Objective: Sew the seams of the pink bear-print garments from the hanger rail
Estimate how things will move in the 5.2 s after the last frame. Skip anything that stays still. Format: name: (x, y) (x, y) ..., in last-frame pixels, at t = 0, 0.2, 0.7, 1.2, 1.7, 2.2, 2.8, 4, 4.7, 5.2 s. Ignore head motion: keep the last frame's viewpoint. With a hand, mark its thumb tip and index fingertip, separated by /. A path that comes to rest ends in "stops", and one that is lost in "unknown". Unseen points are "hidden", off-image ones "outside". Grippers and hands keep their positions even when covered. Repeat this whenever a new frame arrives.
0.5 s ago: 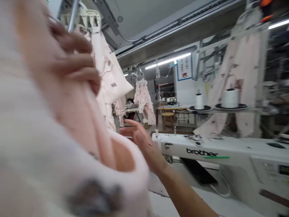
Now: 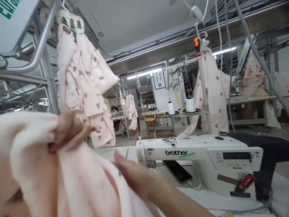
pink bear-print garment: (68, 178) (60, 193) (116, 210) outside outside outside outside outside outside outside
right hand: (116, 149)/(103, 178) (94, 205)/outside (131, 179)/(132, 192) (151, 196)/(147, 199) (146, 194)/(149, 201) (142, 187)/(143, 198) (145, 188)/(144, 194) (153, 179)/(153, 182) stops

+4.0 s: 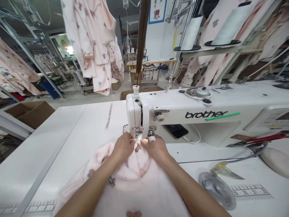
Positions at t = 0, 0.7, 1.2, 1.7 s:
pink bear-print garment: (131, 184) (131, 184) (130, 186) (128, 174)
left hand: (132, 140)/(135, 143) (132, 139)/(134, 139) (131, 137)/(132, 138) (130, 138)/(134, 134)

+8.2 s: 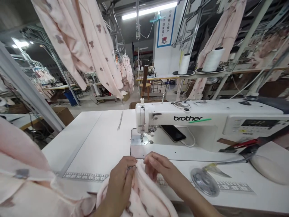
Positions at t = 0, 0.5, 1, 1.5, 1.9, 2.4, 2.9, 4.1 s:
pink bear-print garment: (140, 194) (138, 193) (139, 179) (140, 173) (141, 166) (141, 170) (141, 173) (141, 158)
left hand: (131, 166)/(137, 166) (141, 160)/(147, 153) (140, 142)/(141, 144) (139, 139)/(141, 140) (138, 138)/(140, 139) stops
right hand: (146, 159)/(145, 169) (145, 161)/(143, 170) (147, 144)/(147, 145) (148, 140)/(149, 141) (149, 139)/(149, 142) (148, 139)/(149, 141) (148, 138)/(149, 140) (151, 133)/(148, 137)

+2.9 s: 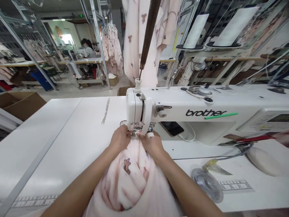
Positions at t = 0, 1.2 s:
pink bear-print garment: (132, 180) (132, 161)
right hand: (139, 133)/(141, 135) (145, 130)/(140, 132)

